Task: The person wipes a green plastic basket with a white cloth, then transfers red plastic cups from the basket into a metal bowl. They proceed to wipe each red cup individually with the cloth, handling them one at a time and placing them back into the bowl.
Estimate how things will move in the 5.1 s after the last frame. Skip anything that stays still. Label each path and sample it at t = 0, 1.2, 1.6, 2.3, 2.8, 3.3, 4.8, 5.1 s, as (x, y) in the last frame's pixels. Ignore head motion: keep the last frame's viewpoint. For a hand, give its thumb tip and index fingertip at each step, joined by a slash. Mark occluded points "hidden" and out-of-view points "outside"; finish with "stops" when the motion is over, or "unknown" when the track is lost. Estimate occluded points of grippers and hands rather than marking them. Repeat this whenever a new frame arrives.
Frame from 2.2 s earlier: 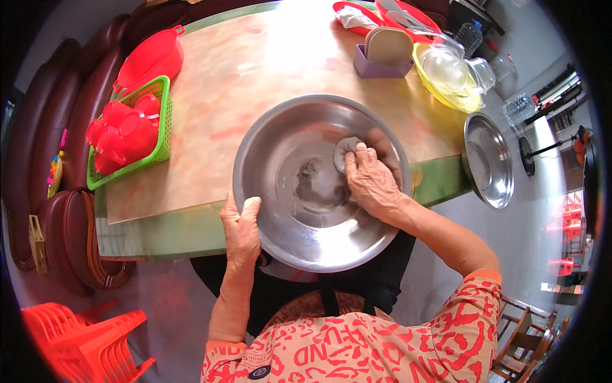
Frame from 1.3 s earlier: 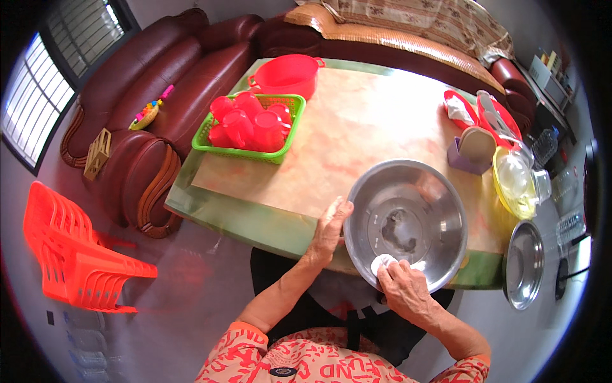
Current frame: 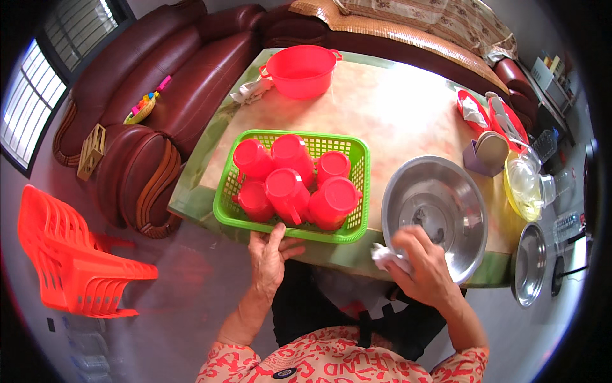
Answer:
white cloth: (387, 257) (451, 258) (457, 238) hidden hidden (457, 269) (491, 272) (484, 254)
red plastic cup: (286, 194) (428, 190) (433, 198) (428, 207) (428, 207) (428, 207) hidden hidden
red plastic cup: (334, 202) (450, 225) (457, 212) (454, 218) (454, 218) (454, 218) hidden hidden
red plastic cup: (292, 157) (303, 159) (303, 159) (296, 159) (293, 156) (404, 187) (466, 207) (466, 207)
red plastic cup: (252, 159) (270, 160) (270, 160) (260, 159) (258, 155) (371, 178) (446, 185) (437, 196)
red plastic cup: hidden (333, 208) (333, 208) (330, 207) (330, 204) (444, 242) (438, 243) (438, 243)
left hand: (277, 222)/(278, 219) (427, 208)/(423, 169) (433, 212)/(428, 172) (301, 180)/(286, 132) (300, 169)/(278, 128) (405, 221)/(393, 151) (462, 197)/(449, 181) (462, 203)/(459, 169)
right hand: (387, 268)/(394, 243) (459, 242)/(461, 208) (457, 230)/(472, 195) (335, 225)/(340, 184) (330, 223)/(334, 179) (440, 268)/(467, 224) (508, 276)/(512, 268) (486, 254)/(487, 247)

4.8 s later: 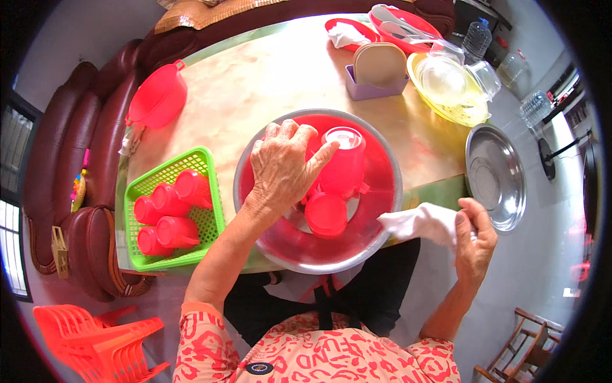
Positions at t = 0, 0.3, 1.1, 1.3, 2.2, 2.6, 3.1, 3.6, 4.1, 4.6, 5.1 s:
large metal bowl: (318, 191) (318, 191) (318, 191) (318, 191) (318, 191) (318, 191) (318, 191) (318, 191) (330, 168) stops
white cloth: (423, 223) (421, 193) (418, 204) stops
red plastic cup: (342, 160) (342, 160) (342, 160) (342, 160) (342, 160) (342, 160) (342, 160) (342, 160) (353, 130) (350, 125) (350, 125)
red plastic cup: (304, 144) (298, 161) (298, 161) (298, 161) (298, 161) (298, 161) (298, 161) (298, 161) (312, 132) stops
red plastic cup: (148, 210) (148, 210) (155, 205) (159, 207) (176, 215) (258, 227) (280, 213) (282, 215) (300, 172) (287, 181) (287, 181)
red plastic cup: (170, 199) (170, 199) (170, 199) (172, 194) (234, 186) (328, 212) (326, 209) (326, 209) (340, 178) stops
red plastic cup: (194, 189) (194, 189) (194, 189) (203, 185) (300, 227) (366, 252) (400, 217) (370, 206) (384, 180) (386, 175) (386, 175)
red plastic cup: (177, 232) (177, 232) (177, 232) (177, 232) (177, 232) (177, 232) (177, 232) (177, 232) (177, 232) (177, 232) (168, 223)
red plastic cup: (153, 240) (153, 240) (153, 240) (153, 240) (153, 240) (153, 240) (153, 240) (153, 240) (153, 240) (154, 238) (152, 228)
left hand: (332, 148)/(312, 135) (325, 159)/(300, 121) (164, 214)/(148, 185) (164, 213)/(153, 188) (185, 240)/(152, 198) (272, 246)/(255, 201) (296, 232)/(282, 190) (283, 261)/(230, 222) (304, 217)/(262, 186) (165, 242)/(140, 210) (161, 233)/(142, 208)
right hand: (457, 216)/(462, 203) (423, 190)/(423, 180) (194, 208)/(163, 182) (191, 208)/(164, 178) (246, 222)/(264, 129) (343, 240)/(342, 173) (387, 199)/(398, 143) (353, 170)/(368, 134) (393, 142)/(407, 117) (207, 243)/(189, 210) (174, 238)/(160, 202)

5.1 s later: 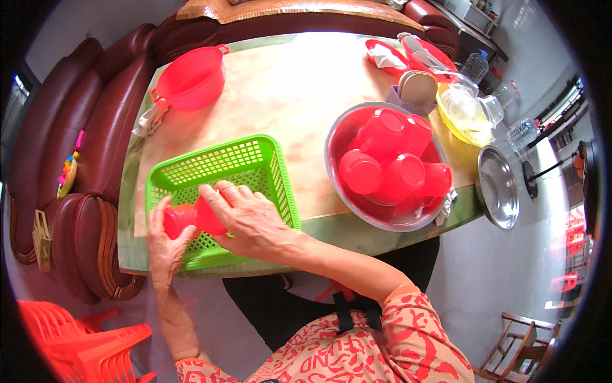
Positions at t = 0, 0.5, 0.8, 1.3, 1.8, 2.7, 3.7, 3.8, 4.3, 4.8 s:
white cloth: (446, 206) (446, 206) (446, 206) (446, 206) (446, 206) (446, 206) (431, 232) (411, 254) (269, 247) (253, 303)
green plastic basket: (222, 201) (222, 201) (222, 201) (222, 201) (222, 201) (222, 201) (222, 201) (222, 201) (208, 202) (208, 233)
red plastic cup: (213, 214) (453, 148) (437, 153) (433, 200) stops
red plastic cup: (181, 221) (272, 239) (321, 280) (297, 288) (331, 260) (341, 140) (347, 124) stops
left hand: (191, 228)/(169, 197) (238, 243)/(247, 204) (313, 279)/(306, 247) (289, 286)/(282, 262) (328, 258)/(317, 236) (338, 124)/(321, 115) (190, 241)/(161, 234) (178, 266)/(161, 269) (214, 250)/(207, 249) (221, 278)/(200, 272)
right hand: (219, 232)/(207, 188) (449, 163)/(474, 125) (437, 171)/(448, 123) (358, 225)/(358, 194) (421, 206)/(439, 178) (451, 216)/(469, 197) (431, 236)/(432, 217) (414, 255)/(417, 235) (283, 253)/(271, 240) (262, 311)/(254, 301)

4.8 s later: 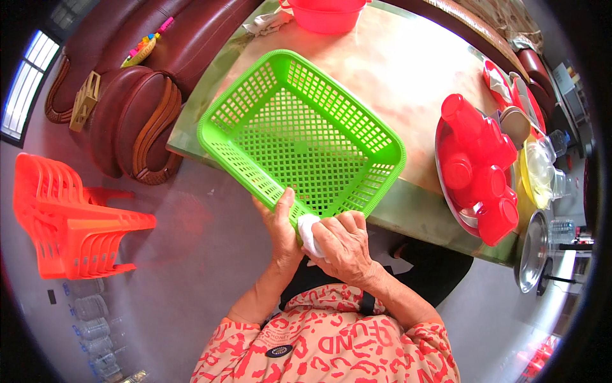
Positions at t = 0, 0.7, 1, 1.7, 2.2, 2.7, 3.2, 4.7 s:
white cloth: (309, 233) (351, 207) (364, 167) (347, 152) (329, 180) (317, 163) (302, 147) (316, 171)
green plastic basket: (301, 142) (312, 142) (319, 144) (328, 150) (338, 156) stops
left hand: (288, 192)/(262, 179) (296, 204)/(267, 175) (305, 206)/(281, 177) (296, 197)/(294, 181) (302, 191)/(299, 175) (305, 189)/(305, 172) stops
right hand: (310, 245)/(314, 229) (361, 223)/(357, 204) (367, 187)/(371, 171) (361, 169)/(363, 159) (345, 185)/(344, 181) (339, 176)/(327, 170) (312, 157)/(306, 146) (336, 182)/(327, 171)

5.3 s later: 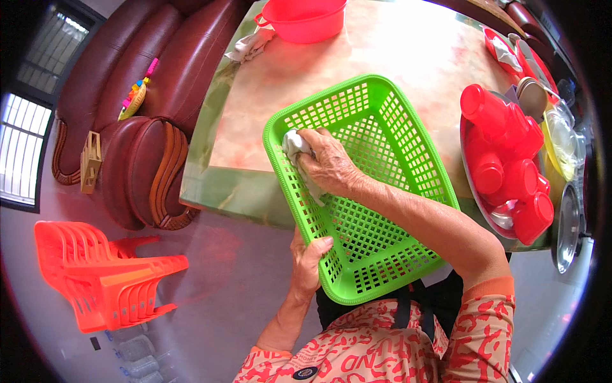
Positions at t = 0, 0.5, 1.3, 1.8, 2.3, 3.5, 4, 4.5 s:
white cloth: (296, 148) (312, 210) (295, 208) (281, 157) (322, 253) (401, 167) (401, 171) (384, 136)
green plastic basket: (360, 189) (362, 188) (362, 186) (364, 189) (354, 179) (327, 185) (330, 193) (332, 194)
left hand: (327, 239)/(324, 214) (313, 227)/(315, 206) (296, 226)/(315, 208) (298, 226)/(321, 214) (302, 216)/(310, 203) (281, 227)/(276, 204) (279, 227)/(285, 207) (282, 227)/(284, 205)
right hand: (303, 157)/(299, 146) (323, 226)/(316, 209) (307, 217)/(305, 204) (283, 164)/(292, 158) (327, 262)/(328, 253) (410, 171)/(417, 157) (400, 162)/(402, 147) (394, 150)/(386, 131)

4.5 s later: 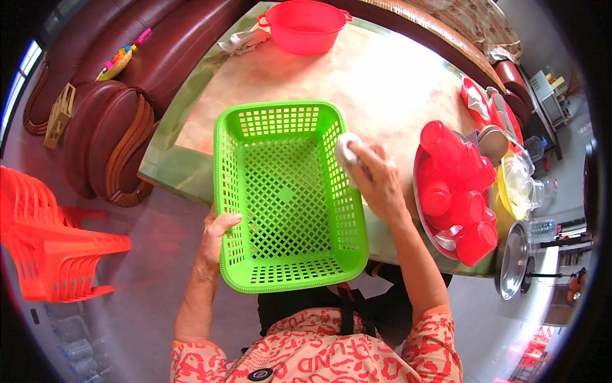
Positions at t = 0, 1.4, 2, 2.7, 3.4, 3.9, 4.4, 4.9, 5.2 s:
white cloth: (347, 150) (328, 149) (381, 240) (305, 195) (314, 153) (277, 161) (261, 194) (289, 170) (321, 169)
left hand: (236, 217)/(240, 198) (244, 214)/(250, 192) (246, 211)/(249, 192) (249, 212)/(254, 195) (250, 213)/(255, 197) (250, 216)/(255, 196) (247, 207)/(252, 189) stops
right hand: (353, 165)/(350, 146) (336, 161)/(337, 155) (338, 249)/(340, 246) (318, 216)/(310, 198) (327, 172)/(326, 159) (294, 176)/(291, 167) (273, 219)/(266, 212) (306, 187)/(302, 177) (328, 198)/(326, 189)

